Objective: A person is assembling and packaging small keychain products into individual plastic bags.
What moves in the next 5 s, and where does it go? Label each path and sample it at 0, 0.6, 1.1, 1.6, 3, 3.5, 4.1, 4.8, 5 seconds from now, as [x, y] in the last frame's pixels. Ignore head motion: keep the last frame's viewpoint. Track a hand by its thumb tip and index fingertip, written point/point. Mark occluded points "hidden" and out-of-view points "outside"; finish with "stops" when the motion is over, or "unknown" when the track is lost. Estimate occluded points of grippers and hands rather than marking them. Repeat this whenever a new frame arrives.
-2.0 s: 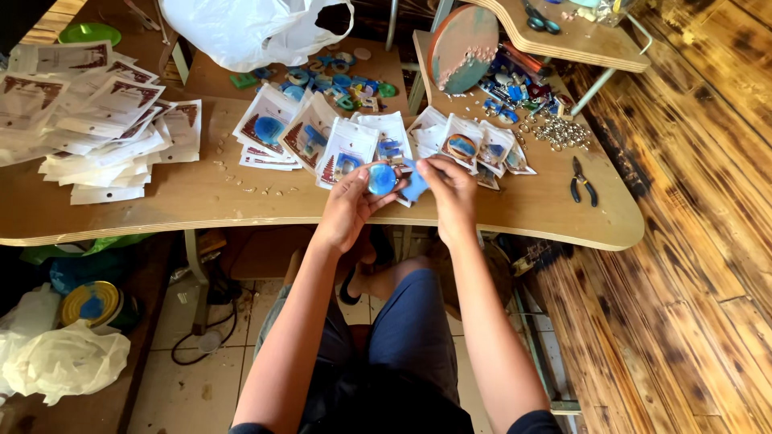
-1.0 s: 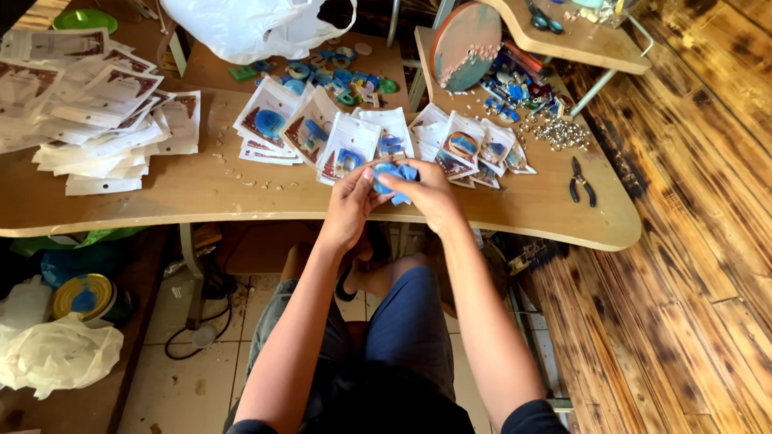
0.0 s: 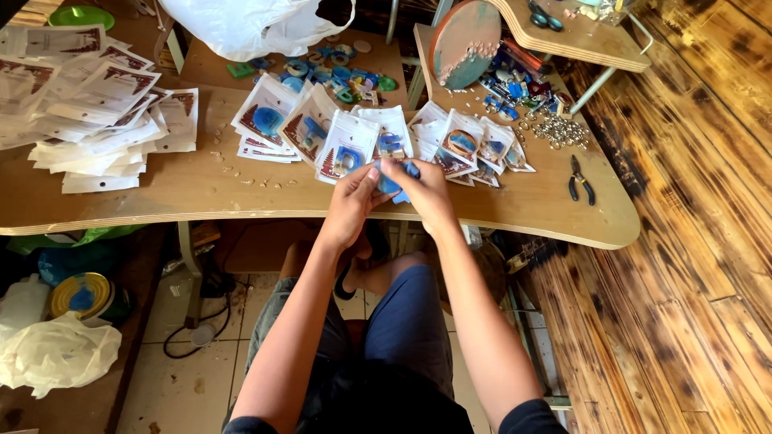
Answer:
round blue keychain: [387, 178] [383, 173] [383, 173] [374, 162] [445, 165] [445, 164] hidden hidden hidden
small blue cloth: [404, 180] [437, 187] [539, 185] [538, 196] stops
white printed plastic pouch: [113, 94] [113, 94] [113, 94] [113, 94] [132, 92] [153, 19] [398, 176] [371, 203] [370, 204]
left hand: [373, 168]/[390, 157] [366, 166]/[383, 151] [367, 167]/[382, 151] [357, 158]/[365, 147] [167, 111]/[112, 99] [138, 33]/[147, 25] [364, 159]/[396, 160] [329, 157]/[383, 152] [335, 159]/[385, 155]
right hand: [383, 163]/[388, 170] [429, 160]/[424, 175] [534, 160]/[571, 159] [374, 170]/[382, 147] [450, 173]/[446, 164] [450, 173]/[446, 166] [411, 176]/[402, 178] [380, 205]/[379, 216] [380, 205]/[378, 216]

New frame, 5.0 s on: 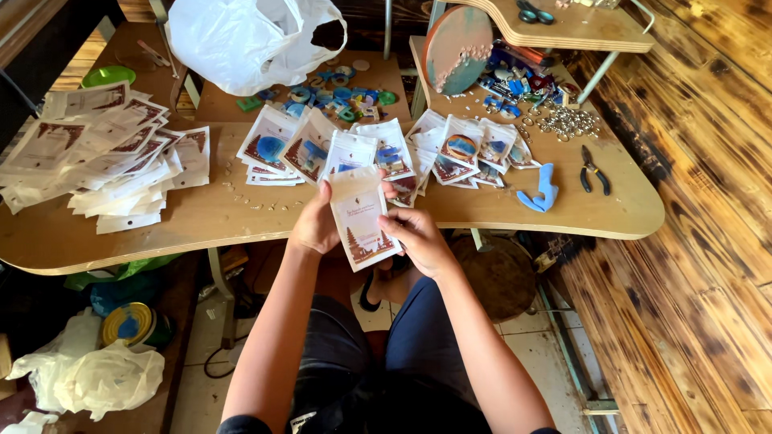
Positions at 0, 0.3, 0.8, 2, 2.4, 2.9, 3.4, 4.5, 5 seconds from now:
round blue keychain: hidden [396, 247] [396, 172] [347, 205] [347, 209] [346, 228] [345, 227] [343, 238] [340, 234]
white printed plastic pouch: [363, 219] [359, 216] [344, 218] [339, 219] [338, 221] [341, 222] [338, 222] [338, 226] [336, 217]
left hand: [327, 180]/[379, 169] [322, 176]/[375, 167] [324, 173]/[378, 177] [332, 169]/[373, 174] [330, 167]/[376, 175] [333, 174]/[372, 175] [323, 166]/[376, 171] [333, 171]/[360, 174] [316, 163]/[365, 159]
right hand: [378, 219]/[378, 229] [400, 233]/[392, 234] [400, 169]/[401, 159] [347, 187]/[347, 185] [341, 171]/[349, 194] [319, 186]/[339, 186] [338, 155]/[347, 186] [332, 183]/[324, 175] [343, 166]/[336, 174]

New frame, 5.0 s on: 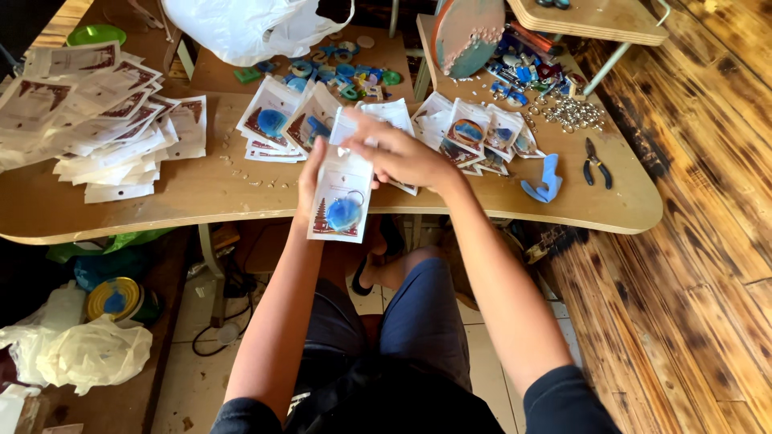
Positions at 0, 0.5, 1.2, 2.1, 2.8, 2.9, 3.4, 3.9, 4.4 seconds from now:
round blue keychain: [343, 213] [366, 191] [368, 197] [365, 190] [353, 168] [363, 155] [397, 131] [435, 138] [435, 142]
white printed plastic pouch: [341, 195] [363, 172] [367, 179] [364, 174] [341, 153] [356, 139] [397, 115] [436, 129] [438, 132]
left hand: [321, 138]/[370, 137] [331, 127]/[356, 130] [357, 144]/[358, 159] [332, 134]/[355, 150] [296, 130]/[319, 131] [292, 132]/[314, 125] [314, 132]/[332, 136] [381, 168]/[372, 186] [381, 175]/[375, 189]
right hand: [351, 142]/[342, 151] [371, 151]/[374, 168] [380, 152]/[380, 168] [398, 142]/[381, 151] [371, 170]/[368, 176] [380, 161]/[376, 165] [415, 143]/[407, 153] [448, 143]/[444, 157] [448, 153]/[443, 174]

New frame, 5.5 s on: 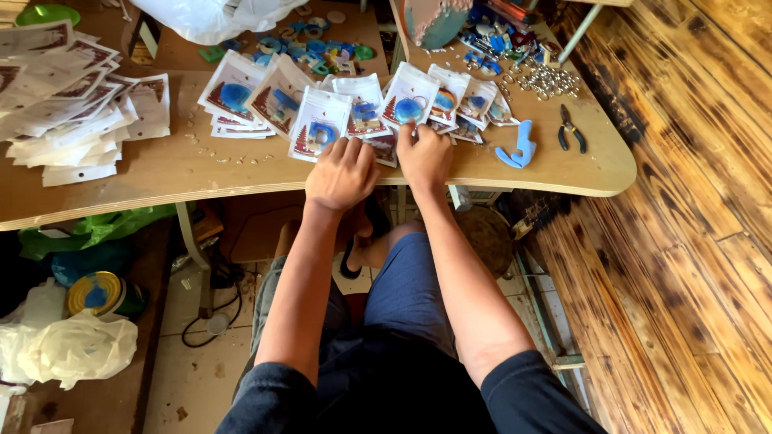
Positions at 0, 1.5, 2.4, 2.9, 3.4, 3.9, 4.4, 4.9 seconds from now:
white printed plastic pouch: hidden hidden hidden [38, 68] outside [353, 62] [374, 207] [353, 178]
left hand: [373, 156]/[362, 163] [91, 40]/[75, 20] [119, 92]/[77, 99] [109, 102]/[81, 125] outside [301, 41]/[322, 32] [344, 199]/[357, 143] [317, 122]/[369, 119]
right hand: [409, 124]/[412, 143] [414, 124]/[416, 147] [415, 125]/[417, 148] [412, 127]/[416, 151] [430, 118]/[423, 139] [275, 183]/[296, 224] [394, 212]/[391, 212] [370, 182]/[366, 183]

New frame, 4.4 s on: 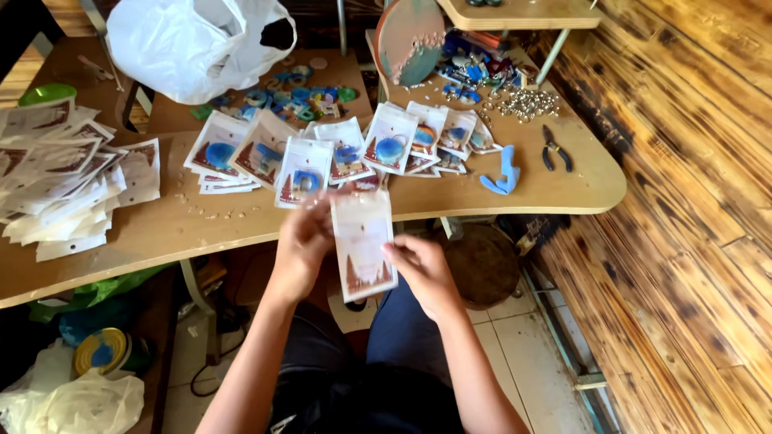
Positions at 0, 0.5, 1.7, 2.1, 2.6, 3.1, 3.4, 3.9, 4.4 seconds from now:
white printed plastic pouch: [363, 245] [342, 218] [310, 218] [305, 213] [307, 208] [312, 203] [317, 207] [313, 190] [314, 128]
blue letter H keychain: hidden hidden hidden hidden [456, 87] [477, 80] [504, 73] [513, 126] [498, 223]
left hand: [333, 240]/[340, 186] [300, 170]/[352, 160] [272, 169]/[307, 158] [268, 156]/[312, 151] [269, 167]/[316, 164] [276, 159]/[320, 155] [277, 155]/[319, 151] [255, 148]/[304, 138] [317, 95]/[307, 91]
right hand: [383, 248]/[381, 247] [358, 220]/[355, 220] [471, 131]/[463, 140] [492, 100]/[487, 97] [449, 93]/[457, 75] [471, 77]/[477, 79] [505, 73]/[505, 76] [521, 131]/[510, 141] [508, 227]/[493, 228]

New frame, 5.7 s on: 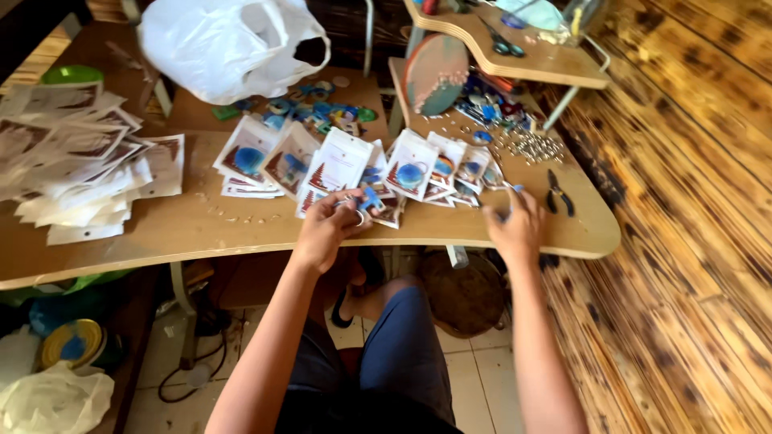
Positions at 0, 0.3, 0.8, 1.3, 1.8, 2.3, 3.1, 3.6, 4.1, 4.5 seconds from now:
small blue cloth: [516, 190] [506, 214] [381, 195] [379, 200] [399, 198] [380, 210] [381, 220] [385, 225] [386, 225] [392, 211]
right hand: [489, 210]/[508, 190] [507, 220]/[506, 208] [377, 198]/[387, 187] [372, 218]/[374, 199] [400, 194]/[394, 198] [379, 199]/[389, 196] [380, 200]/[383, 217] [375, 218]/[383, 218] [378, 211]/[381, 209] [394, 211]/[391, 193]

